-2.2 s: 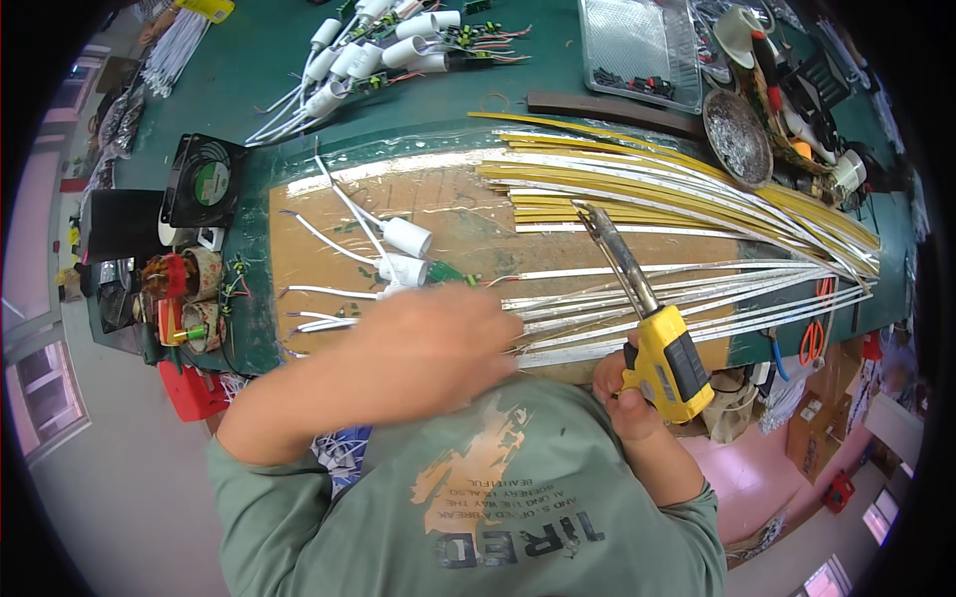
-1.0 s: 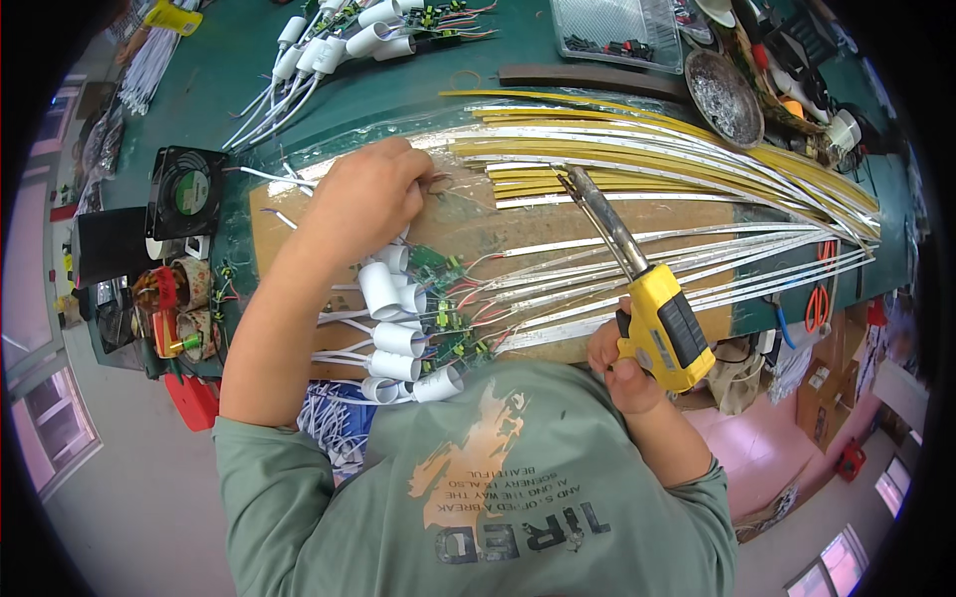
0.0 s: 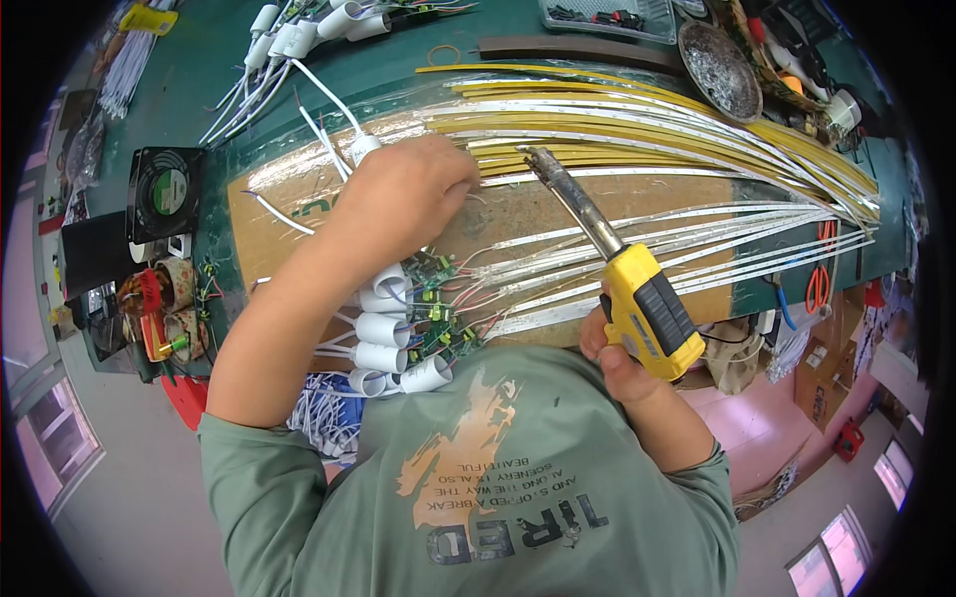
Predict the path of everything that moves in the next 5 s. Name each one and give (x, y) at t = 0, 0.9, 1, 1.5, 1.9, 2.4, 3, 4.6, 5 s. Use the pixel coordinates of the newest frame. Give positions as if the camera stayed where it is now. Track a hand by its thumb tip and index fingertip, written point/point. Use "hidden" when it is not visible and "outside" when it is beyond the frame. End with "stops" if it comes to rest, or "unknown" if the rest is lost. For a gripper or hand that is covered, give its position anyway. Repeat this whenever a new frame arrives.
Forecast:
yellow soldering gun: (633, 273) (606, 266) (609, 265) (607, 265) (600, 264) (593, 260) (592, 258) (599, 259) (601, 256)
right hand: (596, 347)/(599, 347) (578, 353)/(583, 330) (584, 355)/(590, 293) (583, 352)/(588, 293) (581, 353)/(586, 311) (584, 346)/(585, 298) (581, 345)/(585, 306) (586, 344)/(589, 293) (589, 344)/(590, 288)

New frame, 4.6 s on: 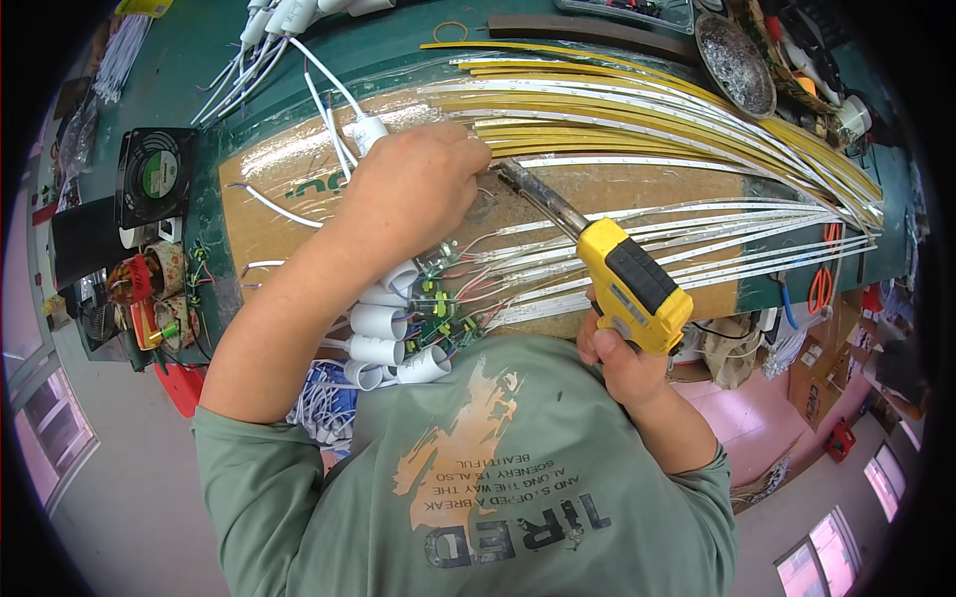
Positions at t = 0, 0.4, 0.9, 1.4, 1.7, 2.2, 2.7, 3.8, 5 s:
yellow soldering gun: (606, 248) (608, 245) (607, 242) (732, 222) (816, 181) (643, 248) (622, 251) stops
right hand: (591, 336)/(594, 283) (594, 336)/(595, 277) (586, 334)/(588, 293) (692, 300)/(693, 238) (786, 243)/(793, 212) (626, 334)/(633, 272) (607, 336)/(613, 283) (599, 333)/(606, 295) (596, 336)/(603, 308)

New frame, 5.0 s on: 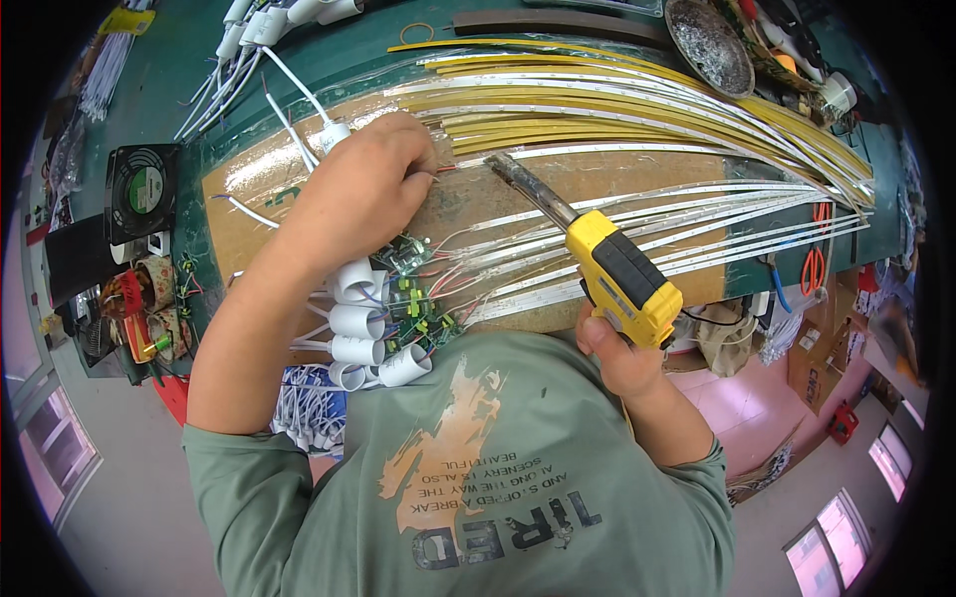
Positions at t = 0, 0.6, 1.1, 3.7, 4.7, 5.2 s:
left hand: (424, 176)/(417, 167) (431, 171)/(430, 162) (443, 162)/(435, 158) unknown

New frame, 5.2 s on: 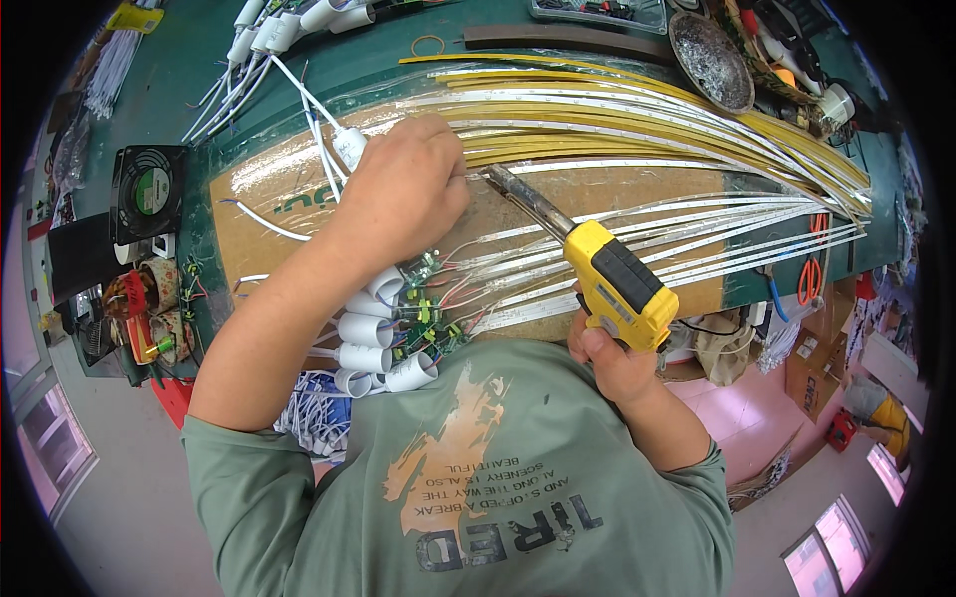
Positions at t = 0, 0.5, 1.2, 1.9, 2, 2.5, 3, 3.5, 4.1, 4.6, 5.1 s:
yellow soldering gun: (592, 249) (595, 250) (596, 250) (606, 253) (611, 256) (660, 238) (669, 245) stops
long white LED strip: (620, 161) (620, 161) (620, 161) (620, 161) (620, 161) (624, 162) (614, 210) stops
long white LED strip with yellow backing: hidden hidden hidden hidden hidden hidden hidden (635, 151) (637, 166) (638, 169) (649, 177)
right hand: (583, 335)/(581, 282) (578, 338)/(581, 305) (581, 336)/(584, 282) (585, 340)/(586, 283) (587, 343)/(588, 282) (629, 324)/(623, 255) (638, 330)/(627, 258) (637, 331)/(625, 256) (636, 332)/(627, 258) (641, 327)/(629, 254) (643, 328)/(632, 255)

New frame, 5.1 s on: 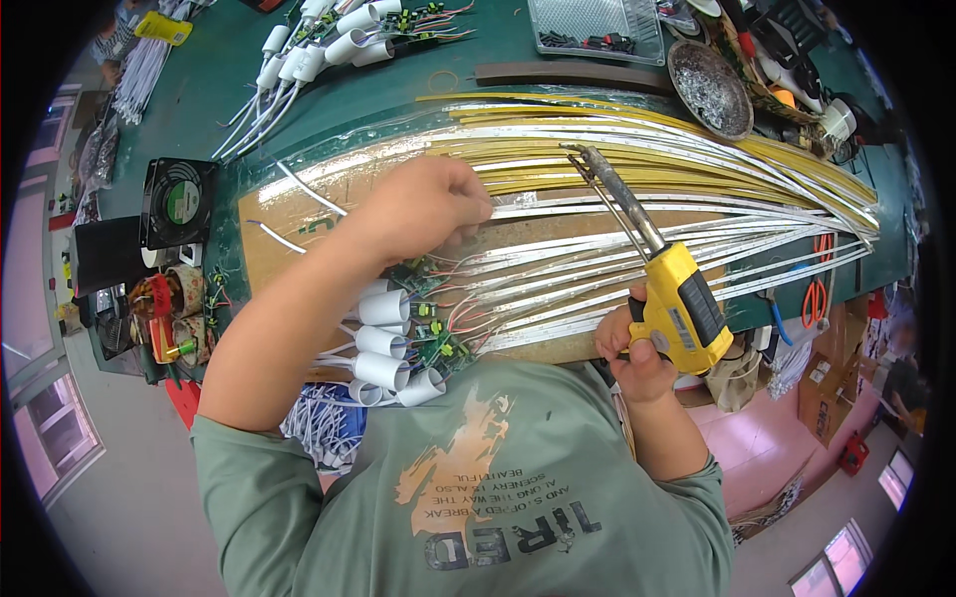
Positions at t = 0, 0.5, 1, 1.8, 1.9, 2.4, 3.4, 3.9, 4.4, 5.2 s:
yellow soldering gun: (671, 270) (671, 271) (673, 273) (672, 270) (673, 271) (663, 272) (594, 295) stops
left hand: (486, 212)/(480, 217) (474, 209)/(452, 198) (398, 65)/(385, 40) (360, 191)/(381, 152) (387, 202)/(409, 178) (439, 222)/(449, 211) (453, 232)/(461, 224) stops
right hand: (639, 350)/(632, 282) (639, 351)/(631, 282) (640, 347)/(634, 279) (639, 346)/(629, 280) (639, 349)/(632, 281) (625, 353)/(623, 286) (578, 378)/(585, 347) (576, 376)/(584, 347) (583, 372)/(589, 323) (581, 378)/(588, 321)

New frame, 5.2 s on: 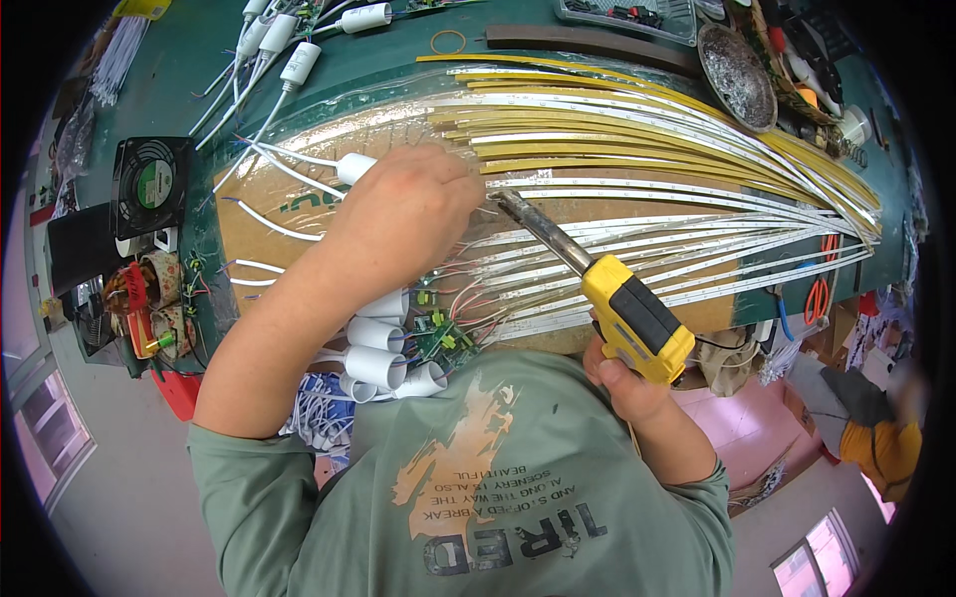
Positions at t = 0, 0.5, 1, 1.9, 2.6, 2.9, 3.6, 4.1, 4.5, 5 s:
yellow soldering gun: (611, 282) (614, 279) (609, 280) (609, 282) (605, 282) (603, 280) (602, 276) (604, 274) (597, 272) (758, 238)
right hand: (591, 370)/(597, 308) (596, 368)/(598, 304) (591, 367)/(596, 345) (589, 369)/(594, 310) (588, 364)/(590, 313) (587, 362)/(590, 313) (584, 361)/(588, 328) (587, 362)/(588, 305) (582, 360)/(584, 321) (722, 315)/(717, 250)

